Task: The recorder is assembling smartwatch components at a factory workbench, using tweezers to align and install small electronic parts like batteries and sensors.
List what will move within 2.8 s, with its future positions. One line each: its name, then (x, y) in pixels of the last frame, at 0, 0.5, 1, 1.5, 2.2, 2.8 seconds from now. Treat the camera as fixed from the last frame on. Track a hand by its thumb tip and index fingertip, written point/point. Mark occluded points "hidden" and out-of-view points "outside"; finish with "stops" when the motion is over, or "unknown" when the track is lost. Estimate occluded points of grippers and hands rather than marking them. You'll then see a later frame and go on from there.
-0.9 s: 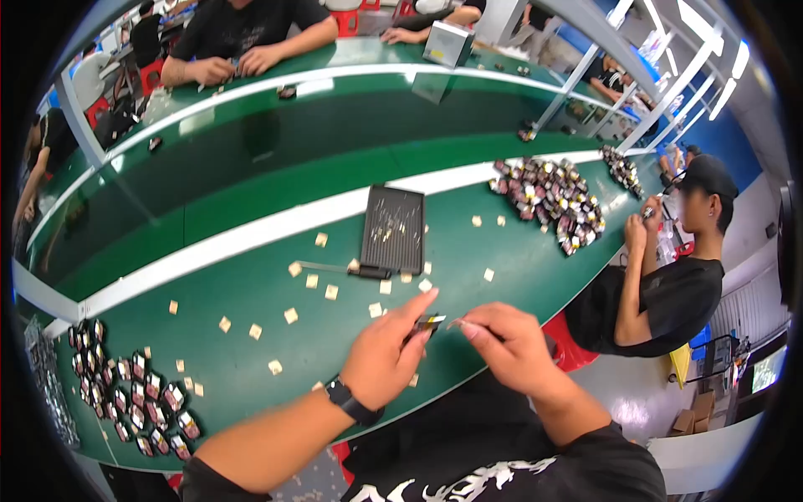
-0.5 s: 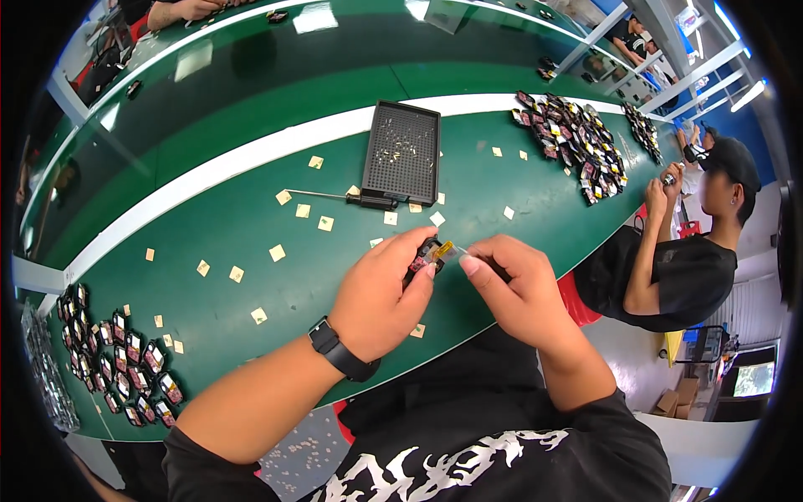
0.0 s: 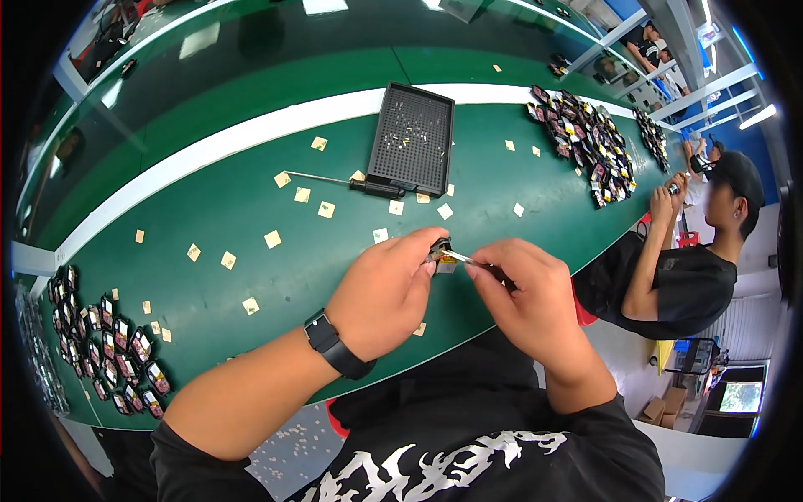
metal tweezers: (482, 267) (473, 270) (485, 267) (490, 265) (489, 254) (482, 234)
right hand: (480, 270)/(483, 261) (468, 272)/(472, 263) (457, 280)/(463, 254) (460, 266)/(461, 252) (452, 254)/(449, 243) (459, 251)/(462, 245)

